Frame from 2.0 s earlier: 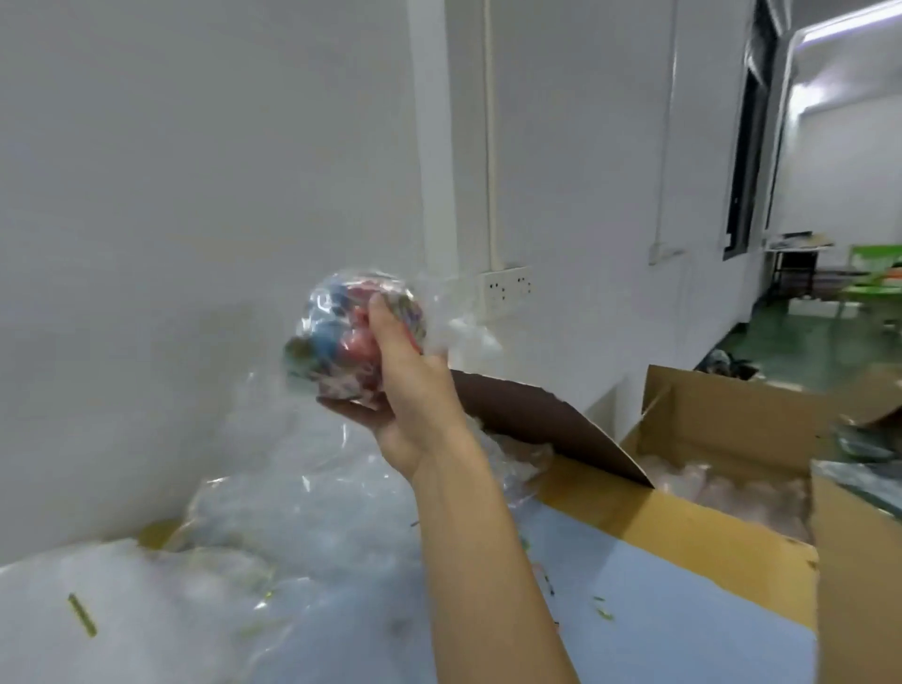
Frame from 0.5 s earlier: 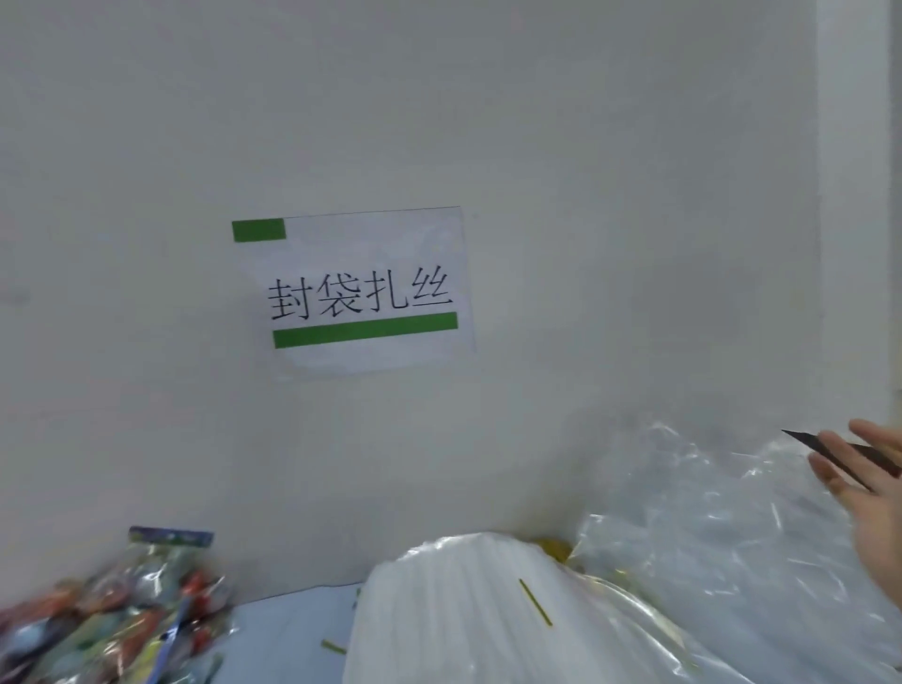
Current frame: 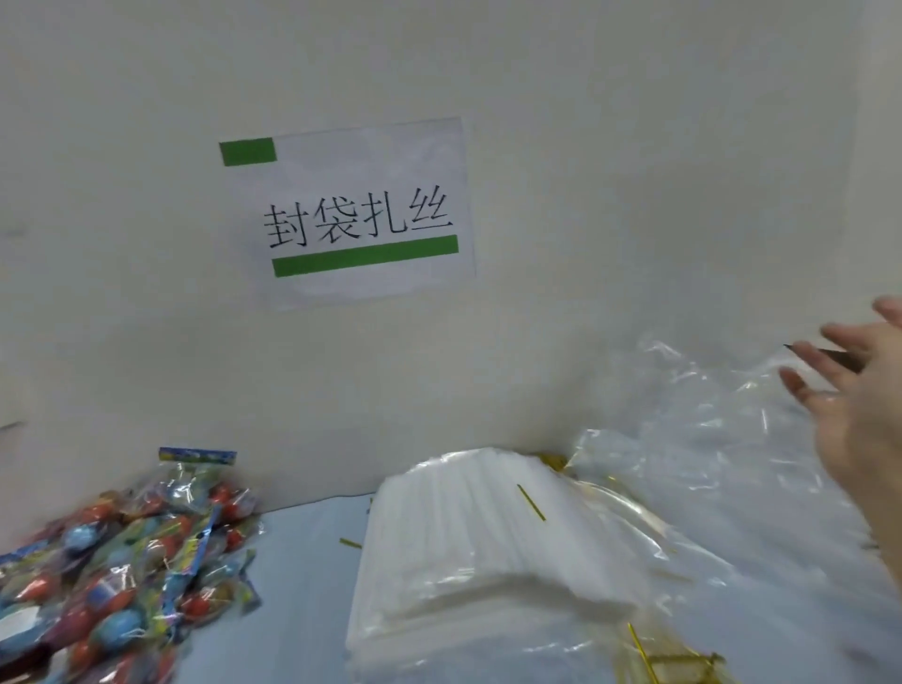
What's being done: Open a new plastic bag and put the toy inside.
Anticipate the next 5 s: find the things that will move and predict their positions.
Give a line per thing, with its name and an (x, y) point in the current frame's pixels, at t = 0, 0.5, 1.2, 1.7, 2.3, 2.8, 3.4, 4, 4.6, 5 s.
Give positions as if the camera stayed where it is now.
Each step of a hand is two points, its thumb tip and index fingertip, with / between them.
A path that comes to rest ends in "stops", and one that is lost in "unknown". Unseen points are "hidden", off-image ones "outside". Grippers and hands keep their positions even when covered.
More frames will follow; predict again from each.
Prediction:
clear plastic bag: hidden outside outside outside outside outside outside outside (637, 658) (711, 680)

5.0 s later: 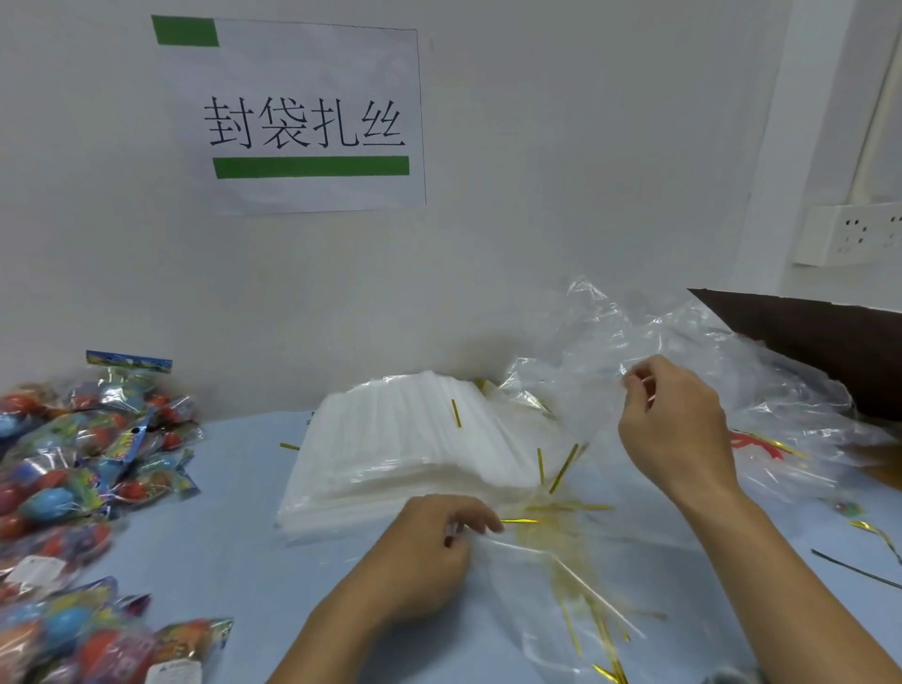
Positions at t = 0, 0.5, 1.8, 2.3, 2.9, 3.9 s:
clear plastic bag: (578, 508) (599, 480) (369, 482) (431, 437) (404, 463) (435, 477)
left hand: (448, 536)/(508, 531) (473, 518)/(474, 519) (390, 393)/(353, 340) (355, 397)/(306, 402) (310, 408)/(305, 435) (353, 477)/(294, 453)
right hand: (636, 376)/(626, 383) (745, 321)/(731, 321) (363, 523)/(363, 416) (474, 393)/(446, 373) (512, 395)/(503, 386) (545, 365)/(536, 366)

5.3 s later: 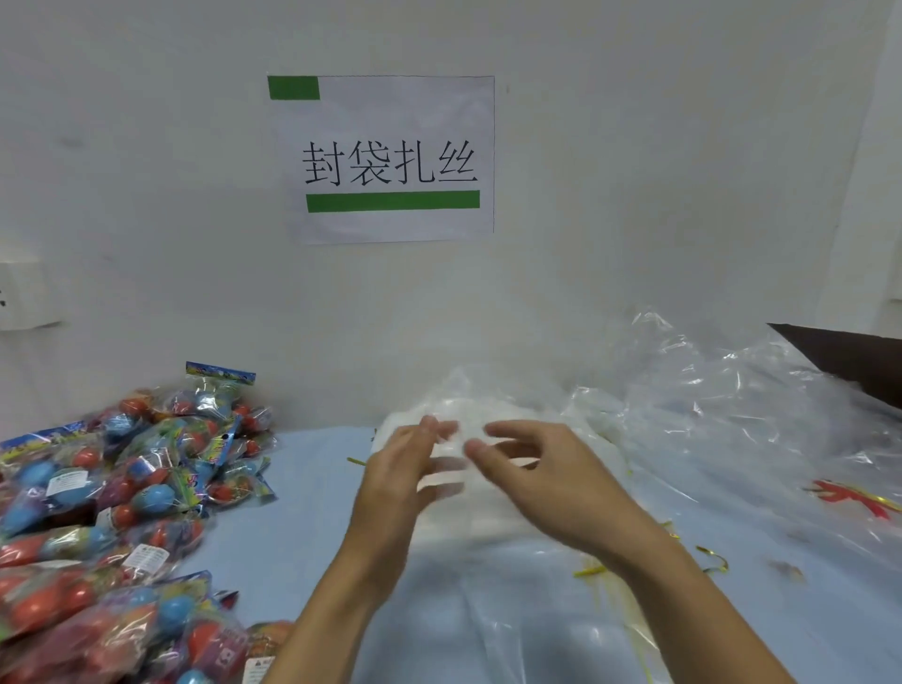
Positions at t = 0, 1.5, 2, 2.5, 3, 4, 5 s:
clear plastic bag: (472, 472) (464, 498) (445, 465) (459, 453) (476, 459) (458, 479) (430, 615)
left hand: (430, 418)/(464, 429) (387, 481)/(397, 488) (453, 465)/(428, 484) (436, 452)/(434, 462) (456, 446)/(401, 413) (390, 452)/(377, 449) (421, 475)/(434, 465)
right hand: (461, 444)/(468, 443) (538, 457)/(533, 463) (475, 471)/(490, 475) (492, 458)/(506, 468) (540, 454)/(558, 467) (533, 448)/(545, 418) (472, 521)/(457, 514)

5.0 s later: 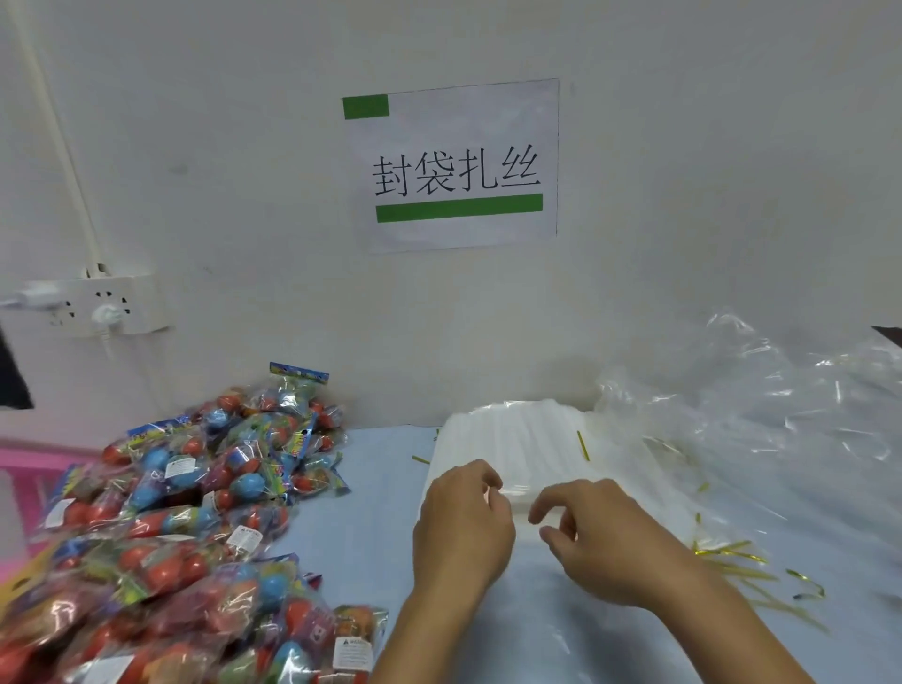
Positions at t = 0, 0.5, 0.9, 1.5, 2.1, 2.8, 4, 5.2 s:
packet of colorful toy eggs: hidden hidden hidden hidden (393, 496) (393, 496) (570, 454) (582, 473)
packet of colorful toy eggs: hidden hidden hidden (311, 484) (311, 484) (311, 484) (311, 484) (544, 447)
packet of green and red toy eggs: (310, 481) (311, 458) (314, 441) (402, 444) stops
left hand: (489, 476)/(500, 467) (318, 494)/(346, 453) (338, 454)/(370, 419) (393, 479)/(380, 462) (343, 491)/(331, 475) (340, 498)/(348, 480) (426, 405)/(429, 394) (548, 438)/(532, 396)
right hand: (539, 524)/(524, 516) (515, 521)/(495, 508) (507, 524)/(487, 503) (501, 527)/(480, 502) (504, 534)/(484, 511) (500, 535)/(482, 512) (558, 415)/(536, 437) (564, 453)/(543, 468)

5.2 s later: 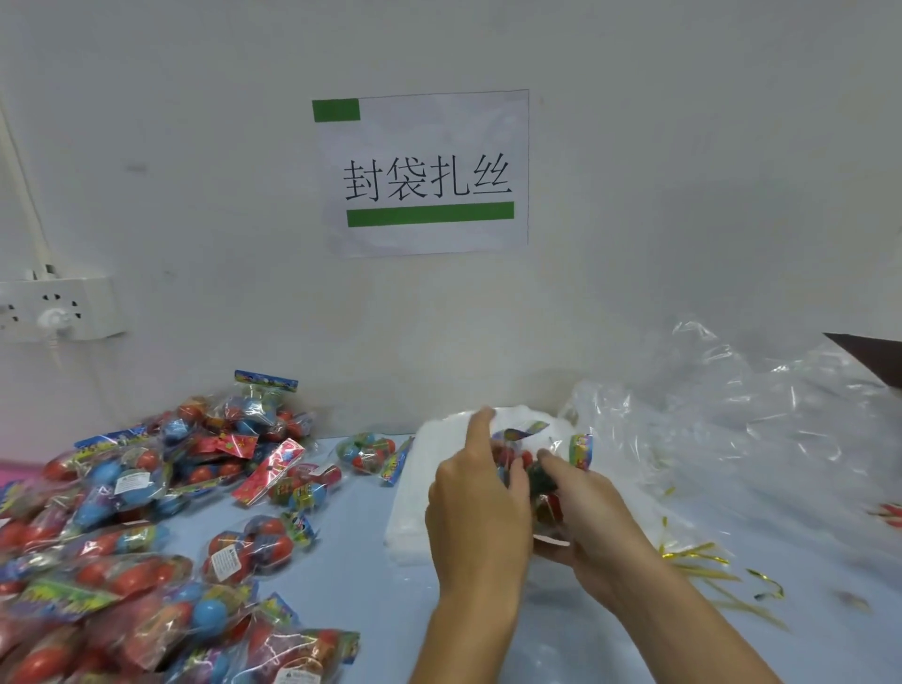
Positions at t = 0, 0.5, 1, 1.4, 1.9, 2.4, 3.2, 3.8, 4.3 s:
packet of colorful toy eggs: (552, 479) (554, 482) (510, 486) (520, 483) (536, 497) (518, 480) (531, 483) (524, 489) (512, 498)
packet of colorful toy eggs: (510, 454) (509, 448) (487, 439) (484, 457) (493, 464) (464, 465) (474, 467) (480, 471) (487, 472)
left hand: (516, 445)/(500, 402) (522, 466)/(563, 459) (487, 410)/(478, 427) (482, 412)/(488, 436) (489, 432)/(503, 454) (452, 427)/(471, 458) (476, 420)/(488, 471) (494, 426)/(499, 470) (454, 433)/(470, 461)
right hand: (533, 460)/(512, 475) (531, 442)/(512, 446) (510, 453)/(491, 436) (488, 431)/(478, 447) (523, 412)/(502, 453) (474, 435)/(472, 485) (510, 423)/(502, 495) (512, 425)/(527, 494) (502, 420)/(477, 479)

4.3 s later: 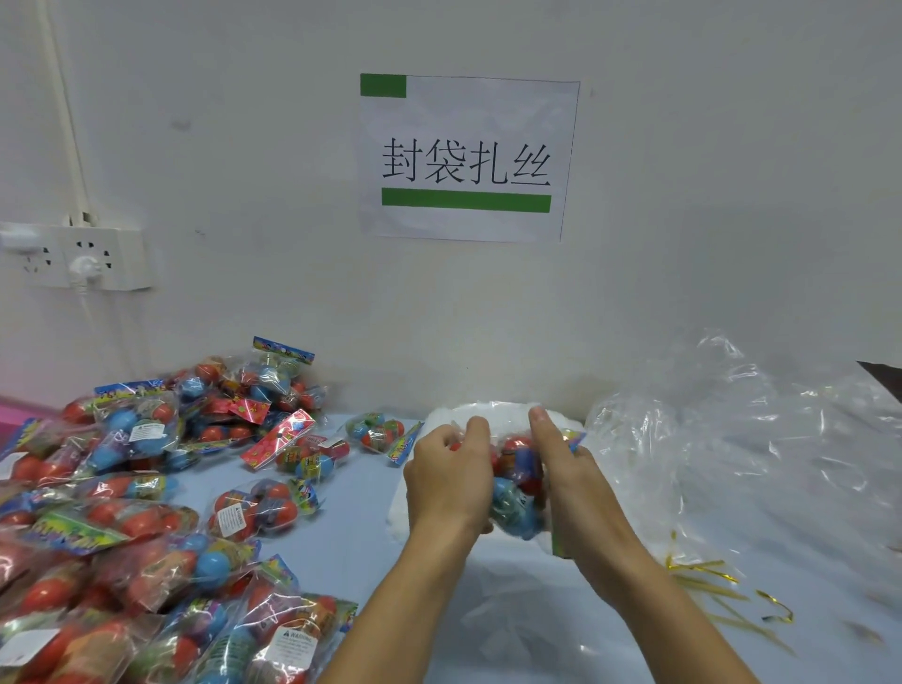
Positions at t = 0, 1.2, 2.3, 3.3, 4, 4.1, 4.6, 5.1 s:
clear plastic bag: (510, 606) (523, 480) (482, 501) (506, 441) (506, 423) (509, 423) (538, 401) (527, 423)
packet of colorful toy eggs: (521, 491) (590, 462) (571, 477) (550, 447) (527, 466) (538, 457) (586, 425) (536, 431)
packet of colorful toy eggs: (507, 456) (570, 432) (549, 427) (539, 433) (523, 442) (532, 437) (567, 399) (514, 403)
left hand: (472, 417)/(486, 448) (455, 420)/(471, 428) (465, 424)/(445, 431) (520, 418)/(520, 435) (499, 403)/(509, 400) (501, 401)/(513, 401) (475, 379)/(424, 379) (541, 410)/(512, 440)
right hand: (525, 407)/(492, 465) (563, 425)/(585, 458) (560, 466)/(543, 419) (513, 469)/(535, 435) (506, 483)/(517, 412) (517, 475)/(531, 406) (549, 424)/(586, 413) (507, 451)/(528, 431)

